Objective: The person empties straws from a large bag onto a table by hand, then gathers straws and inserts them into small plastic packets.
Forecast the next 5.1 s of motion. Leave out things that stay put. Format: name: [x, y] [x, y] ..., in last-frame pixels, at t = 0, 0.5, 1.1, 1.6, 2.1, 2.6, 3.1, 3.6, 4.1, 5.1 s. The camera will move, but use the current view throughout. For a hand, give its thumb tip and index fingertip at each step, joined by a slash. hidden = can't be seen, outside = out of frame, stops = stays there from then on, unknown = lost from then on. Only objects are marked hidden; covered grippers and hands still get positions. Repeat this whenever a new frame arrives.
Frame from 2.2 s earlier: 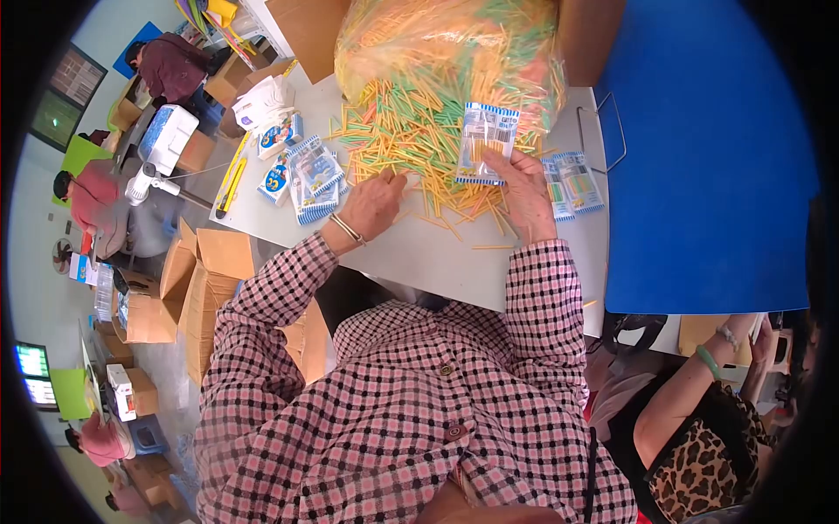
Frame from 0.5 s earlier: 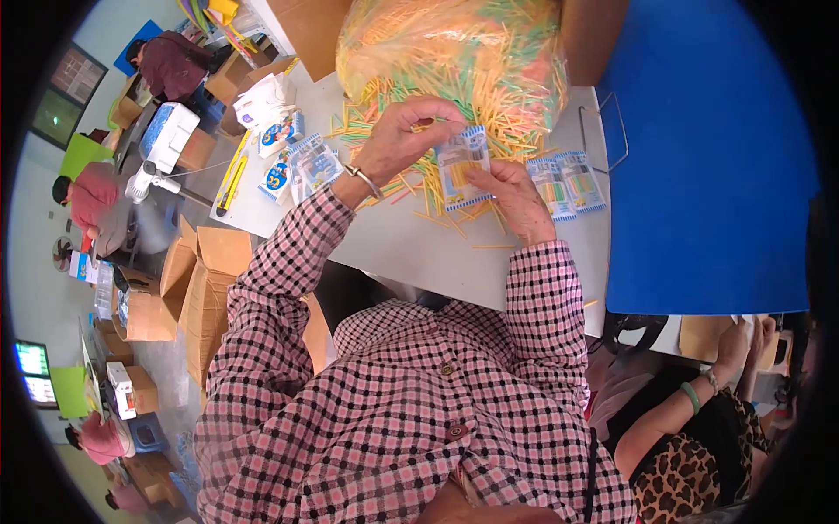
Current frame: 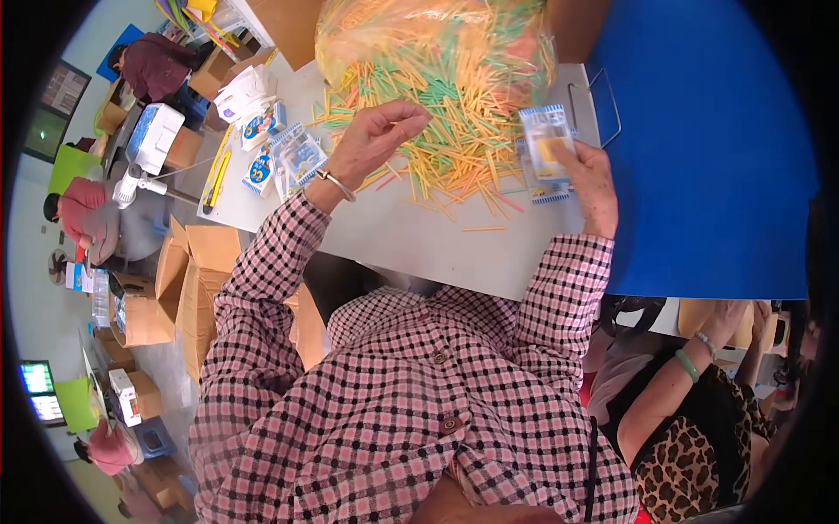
blue-and-white plastic packet: [547, 144] [566, 163] stops
blue-and-white plastic packet: [300, 153] [299, 155] [298, 156] [361, 154] [383, 161] [370, 180] [405, 165] [634, 154] [574, 126] [541, 119]
left hand: [420, 119]/[430, 117] [345, 158]/[338, 147] [286, 139]/[281, 134] [338, 122]/[338, 111] [352, 150]/[352, 129] [349, 168]/[348, 152] [367, 144]/[370, 141] [558, 293]/[563, 291] [489, 212]/[498, 195] [440, 125]/[450, 113]
right hand: [551, 150]/[547, 149] [488, 141]/[500, 124] [448, 152]/[454, 139] [391, 146]/[400, 135] [410, 143]/[411, 143] [380, 169]/[388, 170] [416, 157]/[418, 154] [666, 108]/[635, 107] [588, 117]/[573, 114] [551, 120]/[536, 125]

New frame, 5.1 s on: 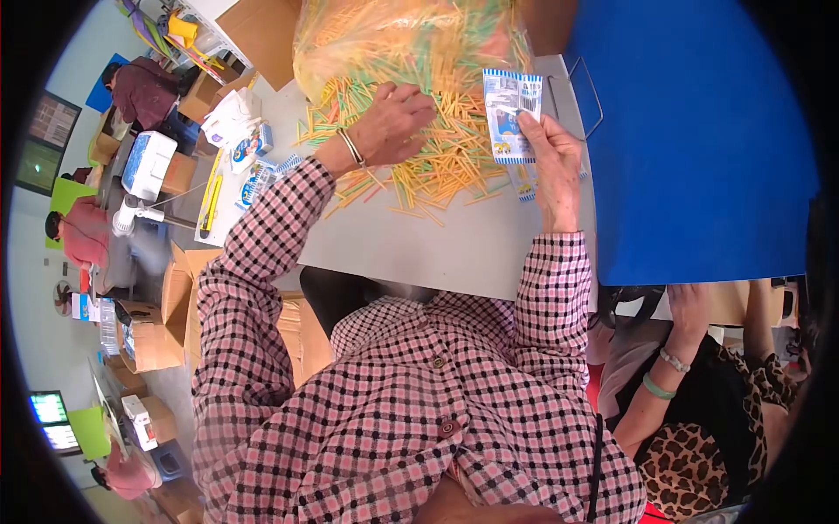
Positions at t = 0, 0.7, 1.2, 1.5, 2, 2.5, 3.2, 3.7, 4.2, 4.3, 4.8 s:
blue-and-white plastic packet: [513, 117] [487, 126] [470, 136] [463, 143] [462, 150] [458, 143] [489, 119] [487, 118] [470, 132] [462, 135] [458, 144]
bunch of green and yellow straws: hidden hidden [411, 82] [414, 71] [438, 89] [446, 100] hidden hidden hidden hidden hidden
small bunch of yellow and green straws: hidden hidden hidden hidden hidden hidden hidden hidden [421, 63] [433, 64] [458, 98]
left hand: [418, 133]/[426, 120] [425, 129]/[440, 121] [426, 79]/[437, 91] [423, 54]/[442, 72] [453, 83]/[476, 106] [454, 102]/[466, 92] [438, 115]/[443, 103] [433, 161]/[429, 157] [428, 69]/[426, 80] [434, 63]/[436, 68] [462, 102]/[468, 105]
right hand: [524, 116]/[511, 123] [501, 123]/[491, 130] [480, 135]/[471, 135] [475, 144]/[465, 146] [469, 151]/[458, 151] [472, 143]/[462, 143] [498, 128]/[488, 126] [502, 127]/[492, 123] [485, 136]/[477, 136] [478, 139]/[472, 140] [471, 143]/[464, 144]

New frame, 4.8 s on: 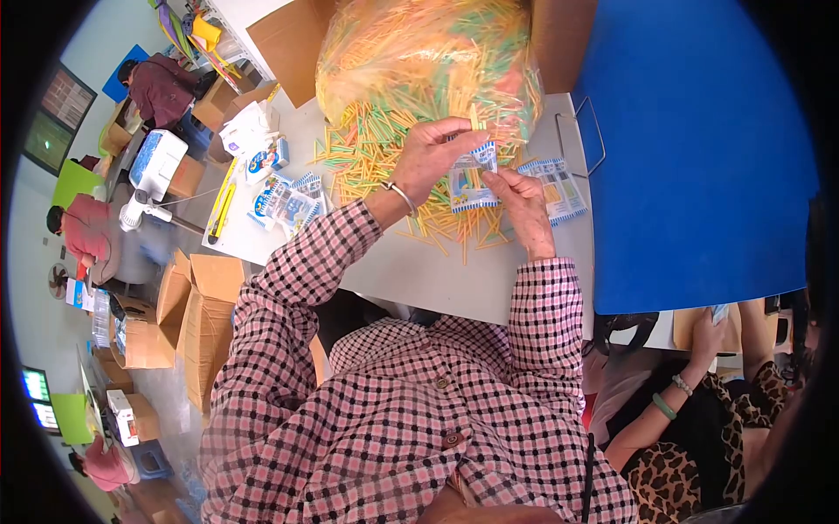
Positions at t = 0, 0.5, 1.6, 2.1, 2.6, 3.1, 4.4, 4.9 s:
blue-and-white plastic packet: [473, 177] [481, 173] [486, 162] [488, 163] [539, 194] [551, 190] stops
blue-and-white plastic packet: hidden hidden hidden hidden [304, 208] [298, 200] [441, 201] [438, 208]
left hand: [480, 138]/[485, 141] [495, 147]/[504, 127] [475, 161]/[482, 110] [490, 162]/[494, 116] [316, 178]/[312, 162] [291, 202]/[283, 186] [435, 173]/[434, 168] [428, 186]/[432, 170]
right hand: [485, 177]/[477, 176] [499, 171]/[484, 164] [487, 177]/[477, 166] [493, 179]/[487, 168] [558, 186]/[575, 175] [483, 189]/[494, 172] [448, 194]/[448, 188] [444, 198]/[441, 198]

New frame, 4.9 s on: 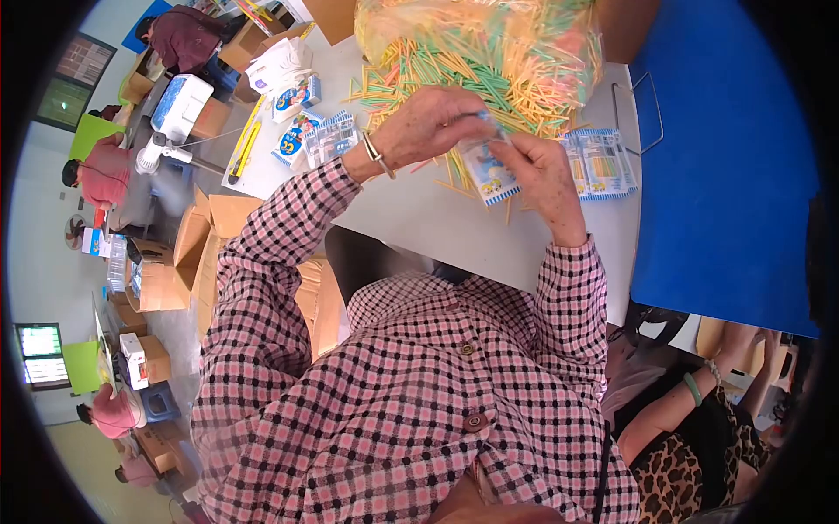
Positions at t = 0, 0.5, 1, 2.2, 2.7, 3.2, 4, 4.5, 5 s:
blue-and-white plastic packet: [489, 160] [567, 132] [564, 132] [547, 134] [545, 133] [529, 148] [529, 146] [527, 138] [535, 131]
bunch of yellow and green straws: hidden hidden hidden [480, 53] [495, 41] [510, 44] [515, 68] hidden hidden
left hand: [479, 134]/[485, 118] [440, 167]/[468, 149] [469, 145]/[487, 129] [492, 70]/[490, 81] [512, 46]/[519, 64] [535, 52]/[544, 78] [540, 93]/[549, 100] [527, 128]/[536, 94] [525, 125]/[538, 94]
right hand: [496, 150]/[492, 149] [574, 130]/[565, 128] [569, 133]/[561, 134] [553, 130]/[541, 127] [549, 132]/[538, 129] [533, 146]/[521, 144] [534, 150]/[520, 143] [538, 137]/[524, 132] [548, 128]/[531, 120]

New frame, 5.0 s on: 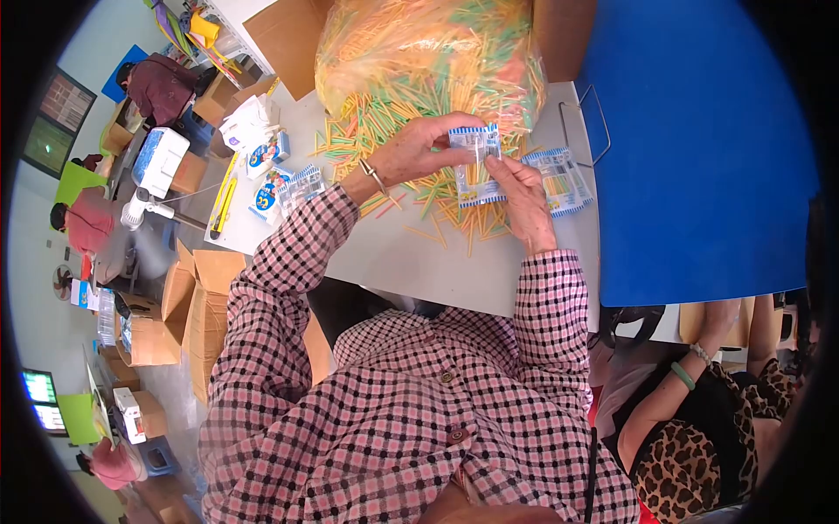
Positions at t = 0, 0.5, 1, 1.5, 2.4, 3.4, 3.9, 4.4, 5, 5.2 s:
blue-and-white plastic packet: [477, 165] [478, 168] [474, 168] [477, 168] [528, 168] [543, 183] stops
blue-and-white plastic packet: hidden hidden hidden hidden [300, 195] [306, 194] [349, 195] [387, 180] [407, 202] [448, 181]
left hand: [470, 161]/[479, 130] [481, 153]/[485, 137] [479, 156]/[485, 133] [478, 158]/[486, 130] [441, 169]/[446, 141] [299, 172]/[298, 166] [333, 170]/[334, 161] [290, 178]/[285, 161] [406, 177]/[402, 169] [433, 169]/[434, 149]
right hand: [491, 160]/[476, 155] [480, 173]/[471, 163] [477, 180]/[469, 177] [481, 180]/[473, 174] [533, 174]/[528, 167] [457, 185]/[466, 169] [366, 191]/[371, 185] [410, 174]/[411, 184] [418, 195]/[417, 195] [465, 176]/[459, 176]

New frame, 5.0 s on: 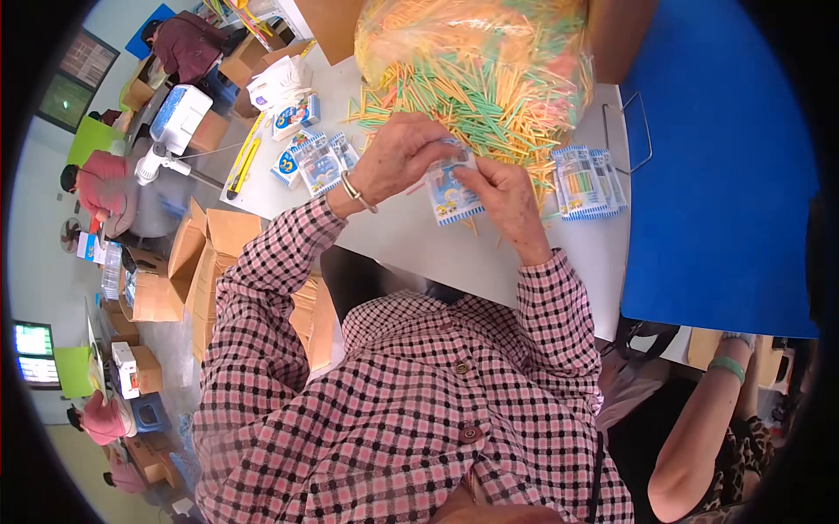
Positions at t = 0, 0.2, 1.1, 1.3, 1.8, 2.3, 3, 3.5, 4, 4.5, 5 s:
blue-and-white plastic packet: [454, 183] [500, 168] [619, 146] [615, 145] [610, 146] [589, 146] [569, 130] [583, 132] [577, 121] [542, 152] [526, 168]
bunch of orange straws: hidden hidden hidden hidden hidden [495, 90] [519, 103] [539, 112] [510, 94] [481, 78] [490, 88]
left hand: [449, 156]/[445, 148] [478, 152]/[482, 132] [517, 195]/[550, 203] [511, 191]/[533, 191] [522, 192]/[531, 180] [509, 93]/[516, 97] [532, 101]/[540, 102] [564, 119]/[557, 109] [548, 110]/[554, 109] [471, 52]/[482, 58] [491, 64]/[504, 72]
right hand: [459, 176]/[457, 176] [510, 164]/[503, 163] [616, 148]/[604, 151] [612, 146]/[600, 151] [608, 148]/[595, 152] [586, 148]/[578, 145] [571, 135]/[565, 114] [586, 135]/[571, 113] [582, 127]/[573, 112] [544, 148]/[534, 139] [527, 159]/[516, 151]

